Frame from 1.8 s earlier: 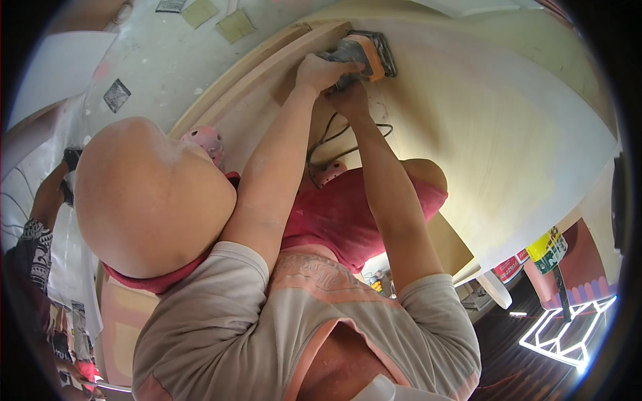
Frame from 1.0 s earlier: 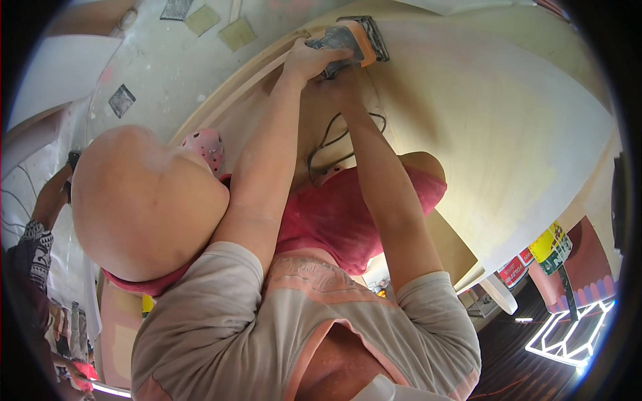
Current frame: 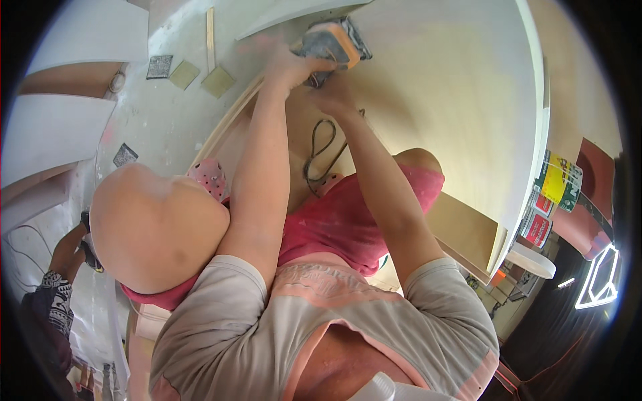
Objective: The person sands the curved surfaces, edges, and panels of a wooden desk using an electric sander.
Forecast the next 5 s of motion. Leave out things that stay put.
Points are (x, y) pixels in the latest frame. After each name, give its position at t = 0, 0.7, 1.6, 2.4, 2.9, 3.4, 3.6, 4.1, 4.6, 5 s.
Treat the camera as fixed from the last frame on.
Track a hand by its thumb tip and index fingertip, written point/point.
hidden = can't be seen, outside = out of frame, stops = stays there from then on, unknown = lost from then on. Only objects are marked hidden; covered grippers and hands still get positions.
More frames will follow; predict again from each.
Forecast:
gray and orange electric sander: (331, 46) (415, 56) (389, 48) (388, 56) (429, 65) (359, 61) (341, 66) (332, 79) (320, 74) (323, 78)
left hand: (337, 67)/(303, 52) (405, 86)/(398, 55) (373, 75)/(366, 47) (371, 87)/(368, 58) (410, 98)/(416, 65) (346, 90)/(336, 63) (333, 93)/(316, 69) (329, 98)/(311, 91) (307, 82)/(310, 84) (316, 91)/(309, 85)
right hand: (304, 90)/(316, 71) (354, 101)/(363, 78) (386, 58)/(365, 50) (388, 71)/(368, 58) (436, 87)/(414, 65) (352, 76)/(339, 69) (332, 78)/(321, 74) (324, 86)/(323, 90) (304, 109)/(313, 95) (308, 111)/(316, 95)

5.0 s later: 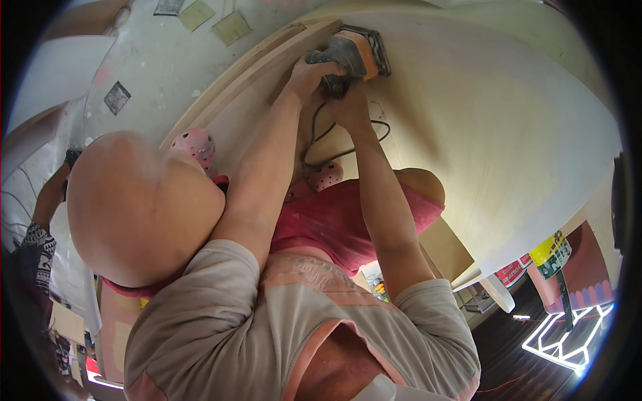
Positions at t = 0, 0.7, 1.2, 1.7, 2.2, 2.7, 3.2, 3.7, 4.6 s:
gray and orange electric sander: (352, 56) (370, 45) (360, 36) (340, 29) (333, 22) (355, 20) (361, 24) (445, 45) (456, 67)
left hand: (340, 70)/(333, 59) (357, 57)/(352, 49) (353, 57)/(347, 41) (326, 38)/(321, 32) (316, 29)/(315, 26) (340, 30)/(330, 18) (348, 26)/(338, 25) (423, 74)/(406, 22) (440, 46)/(413, 29)
right hand: (324, 88)/(339, 71) (332, 88)/(345, 71) (323, 77)/(338, 57) (298, 65)/(310, 50) (298, 60)/(312, 47) (307, 63)/(324, 41) (312, 63)/(334, 49) (352, 67)/(378, 46) (361, 69)/(382, 55)

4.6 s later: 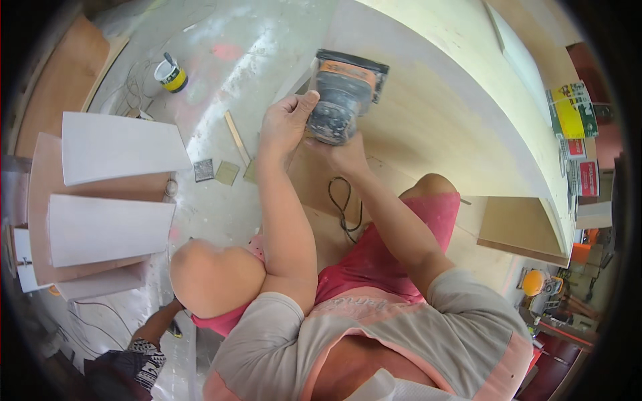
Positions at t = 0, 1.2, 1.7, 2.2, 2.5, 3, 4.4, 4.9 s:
gray and orange electric sander: (343, 93) (440, 116) (498, 136) (488, 150) (494, 156) (438, 111) (538, 203) (550, 209)
left hand: (314, 97)/(307, 101) (363, 1)/outside outside (338, 2)/outside (331, 7)/outside (321, 2)/outside outside outside
right hand: (305, 142)/(312, 127) (391, 135)/(426, 136) (487, 156)/(524, 182) (473, 164)/(506, 188) (480, 162)/(506, 188) (409, 140)/(460, 139) (527, 206)/(548, 230) (543, 213)/(558, 236)

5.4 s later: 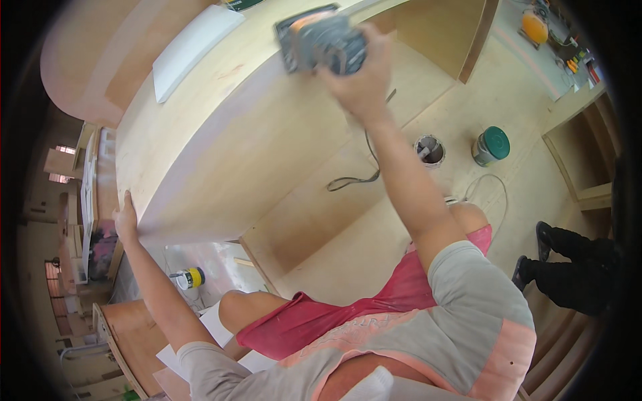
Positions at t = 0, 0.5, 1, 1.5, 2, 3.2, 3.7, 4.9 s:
gray and orange electric sander: (319, 43) (320, 63) (351, 25) (362, 17) (297, 72) (352, 24) (354, 23) (292, 76)
right hand: (324, 65)/(358, 29) (330, 91)/(347, 60) (348, 39)/(393, 11) (368, 24)/outside (313, 100)/(329, 64) (357, 35)/(399, 4) (360, 34)/outside (310, 107)/(316, 76)

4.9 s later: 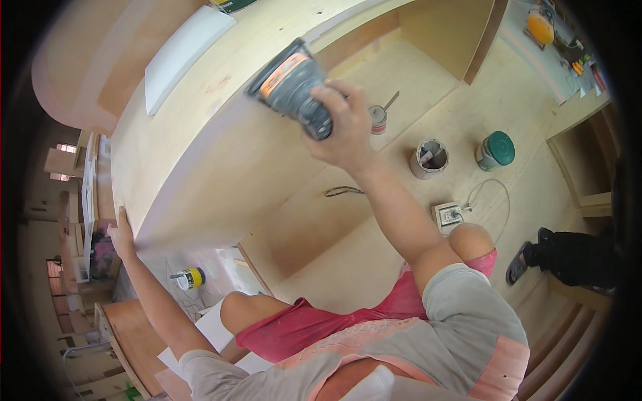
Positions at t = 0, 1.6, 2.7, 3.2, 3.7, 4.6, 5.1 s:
gray and orange electric sander: (291, 85) (300, 80) (295, 64) (242, 160) (341, 43) (388, 7) (335, 14)
right hand: (310, 117)/(317, 87) (317, 107)/(332, 75) (300, 86)/(338, 42) (259, 192)/(241, 184) (333, 64)/(382, 29) (389, 11)/outside (311, 48)/(341, 10)

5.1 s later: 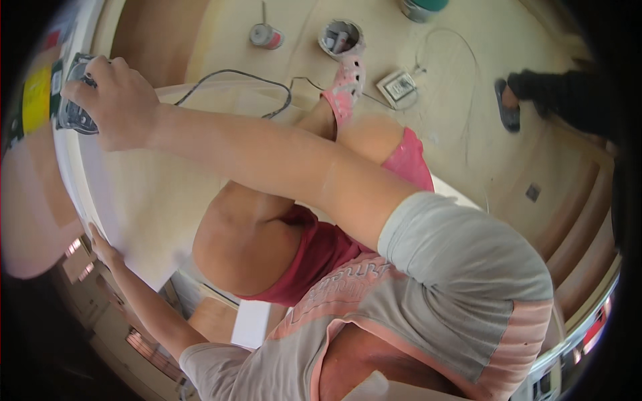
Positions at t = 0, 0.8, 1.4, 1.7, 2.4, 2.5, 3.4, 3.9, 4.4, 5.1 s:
gray and orange electric sander: (80, 95) outside (133, 2) hidden outside outside (157, 70) (181, 84) (169, 83) (158, 61)
left hand: (93, 222)/(98, 226) (106, 224)/(111, 241) (116, 231)/(120, 244) (124, 232)/(127, 248) outside outside (162, 95)/(167, 87) (193, 106)/(188, 99) (179, 110)/(174, 103) (162, 77)/(170, 78)

